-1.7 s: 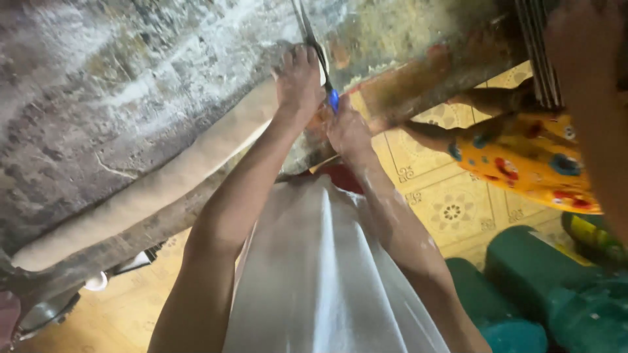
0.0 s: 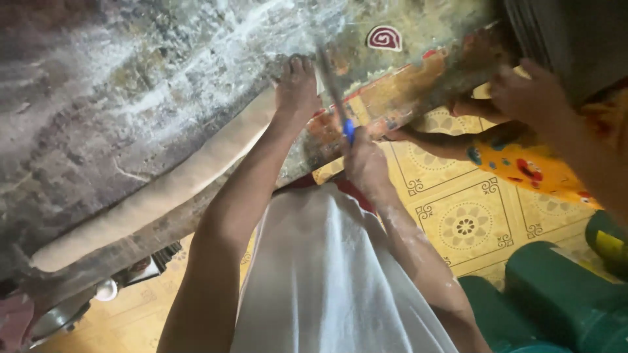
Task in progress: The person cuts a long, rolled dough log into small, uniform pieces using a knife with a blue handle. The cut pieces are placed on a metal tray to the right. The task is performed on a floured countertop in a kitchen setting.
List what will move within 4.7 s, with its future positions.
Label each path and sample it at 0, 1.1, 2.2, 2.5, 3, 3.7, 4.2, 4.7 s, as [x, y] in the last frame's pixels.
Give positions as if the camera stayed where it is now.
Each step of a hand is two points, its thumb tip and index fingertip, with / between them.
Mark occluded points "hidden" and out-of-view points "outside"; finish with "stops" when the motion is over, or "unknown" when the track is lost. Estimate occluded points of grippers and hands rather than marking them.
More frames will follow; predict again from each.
blue-handled knife: [337, 95] [359, 91] [329, 116] [323, 98] [316, 83] [320, 103] [316, 90] [355, 97]
red spiral dough slice: hidden hidden [320, 73] [363, 29] hidden hidden hidden hidden
red spiral dough slice: hidden hidden hidden hidden [309, 72] [439, 32] hidden hidden
red spiral dough slice: hidden hidden hidden hidden hidden hidden [309, 74] [366, 35]
left hand: [319, 100]/[304, 57] [322, 106]/[303, 54] [311, 98]/[300, 61] [301, 95]/[294, 59] [310, 99]/[298, 66] [295, 98]/[294, 64] [307, 101]/[297, 68] [317, 105]/[293, 63]
right hand: [344, 137]/[354, 141] [354, 134]/[361, 138] [340, 146]/[348, 147] [332, 141]/[343, 140] [331, 135]/[328, 116] [333, 149]/[337, 138] [320, 129]/[332, 129] [351, 139]/[357, 141]

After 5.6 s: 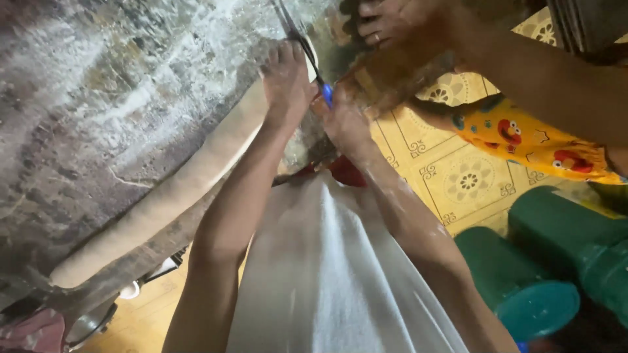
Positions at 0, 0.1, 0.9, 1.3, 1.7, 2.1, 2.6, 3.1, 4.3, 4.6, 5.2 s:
blue-handled knife: [313, 65] [313, 65] [323, 77] [317, 72] [348, 91] [325, 85] [316, 72] [333, 104] [335, 98] [319, 100] [316, 91]
red spiral dough slice: hidden hidden hidden [316, 66] [417, 8] [417, 8] hidden hidden hidden hidden hidden
right hand: [328, 114]/[334, 99] [329, 116]/[335, 95] [338, 116]/[344, 113] [324, 105]/[339, 98] [354, 133]/[362, 133] [335, 126]/[347, 123] [334, 123]/[332, 107] [349, 142]/[355, 139] [347, 138]/[356, 134] [333, 138]/[345, 131] [325, 130]/[336, 111]

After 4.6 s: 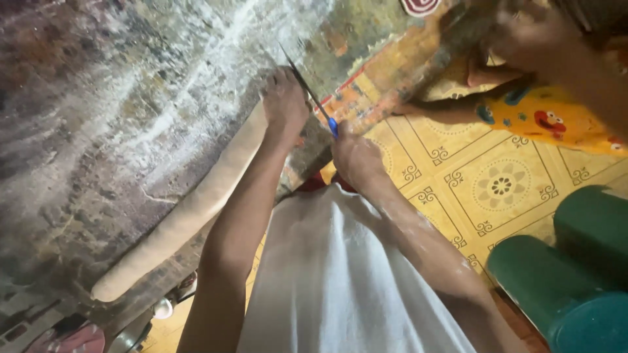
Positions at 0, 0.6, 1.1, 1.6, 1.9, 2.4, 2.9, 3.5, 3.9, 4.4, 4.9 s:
blue-handled knife: [314, 98] [313, 92] [317, 101] [312, 100] [319, 115] [311, 103] [300, 84] [310, 102] [294, 81] [315, 121] [305, 109]
left hand: [307, 99]/[282, 64] [310, 98]/[286, 64] [308, 105]/[282, 65] [307, 104]/[281, 67] [309, 102]/[285, 67] [301, 103]/[278, 67] [307, 101]/[281, 71] [303, 106]/[280, 76] [293, 101]/[278, 74] [305, 105]/[279, 72] [300, 110]/[275, 76]
right hand: [330, 133]/[342, 126] [325, 128]/[334, 109] [334, 140]/[345, 138] [327, 135]/[340, 121] [336, 146]/[339, 134] [327, 142]/[340, 136] [316, 122]/[326, 115] [328, 142]/[338, 142] [316, 129]/[317, 115] [334, 147]/[341, 148] [320, 146]/[331, 145]

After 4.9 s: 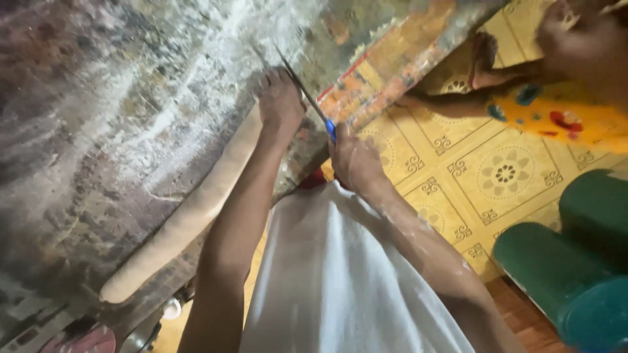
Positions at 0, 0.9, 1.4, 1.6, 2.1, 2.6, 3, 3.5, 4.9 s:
blue-handled knife: [311, 99] [311, 91] [307, 98] [303, 95] [293, 76] [315, 104] [303, 106] [292, 84] [301, 105]
red spiral dough slice: hidden [303, 69] [381, 6] [381, 6] hidden hidden hidden hidden hidden
red spiral dough slice: hidden hidden hidden hidden [295, 76] [353, 17] [353, 17] hidden hidden
left hand: [304, 102]/[278, 68] [307, 99]/[284, 66] [297, 102]/[276, 74] [293, 98]/[274, 69] [301, 102]/[276, 69] [304, 110]/[278, 76] [297, 109]/[273, 77] [302, 110]/[275, 71] [295, 111]/[273, 80]
right hand: [328, 136]/[338, 135] [328, 130]/[336, 126] [325, 136]/[337, 129] [320, 135]/[331, 131] [311, 119]/[318, 113] [329, 149]/[338, 142] [319, 143]/[330, 137] [310, 123]/[319, 118] [313, 141]/[325, 141]

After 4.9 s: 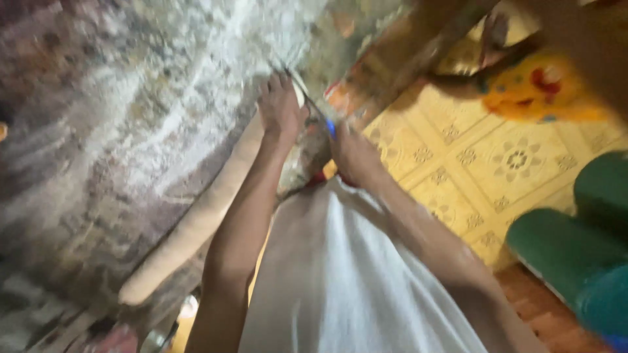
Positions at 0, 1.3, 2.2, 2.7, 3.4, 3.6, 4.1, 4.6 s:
blue-handled knife: [312, 103] [301, 95] [302, 102] [301, 102] [344, 93] [361, 55] [274, 103] [244, 138]
long rolled dough log: [213, 204] [213, 204] [213, 204] [213, 204] [213, 204] [213, 204] [220, 195] [228, 179]
red spiral dough slice: hidden hidden hidden [298, 93] [350, 19] [350, 19] hidden hidden
left hand: [306, 109]/[282, 79] [310, 110]/[280, 79] [304, 116]/[277, 85] [305, 113]/[279, 83] [305, 123]/[270, 89] [298, 123]/[262, 88] [259, 194]/[213, 184] [245, 214]/[212, 199]
right hand: [327, 139]/[339, 137] [315, 127]/[325, 123] [319, 144]/[328, 140] [319, 140]/[328, 131] [360, 137]/[369, 128] [373, 102]/[379, 92] [313, 132]/[310, 111] [281, 160]/[272, 140]

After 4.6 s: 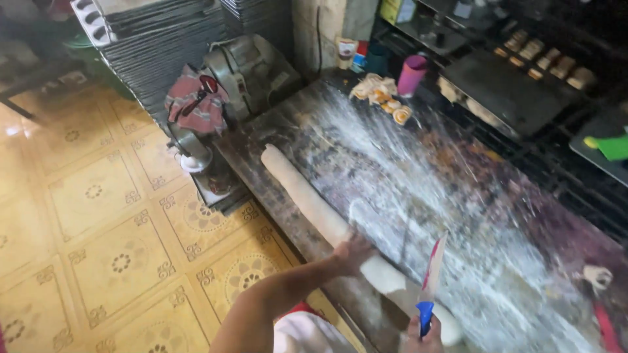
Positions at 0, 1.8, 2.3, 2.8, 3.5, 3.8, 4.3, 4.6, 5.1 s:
blue-handled knife: [429, 289] [380, 191] [380, 191] [380, 191] [380, 191] [380, 191] [390, 191] [423, 240] outside
long rolled dough log: [348, 243] [327, 218] [317, 205] [309, 201] [347, 222] [362, 252] [362, 250] [373, 250] [387, 276]
left hand: [363, 276]/[378, 251] [307, 207]/[322, 184] [289, 184]/[301, 164] [268, 163]/[281, 146] [331, 219]/[348, 189] [344, 241]/[363, 217] [354, 239]/[378, 217] [384, 267]/[405, 248] outside/[478, 347]

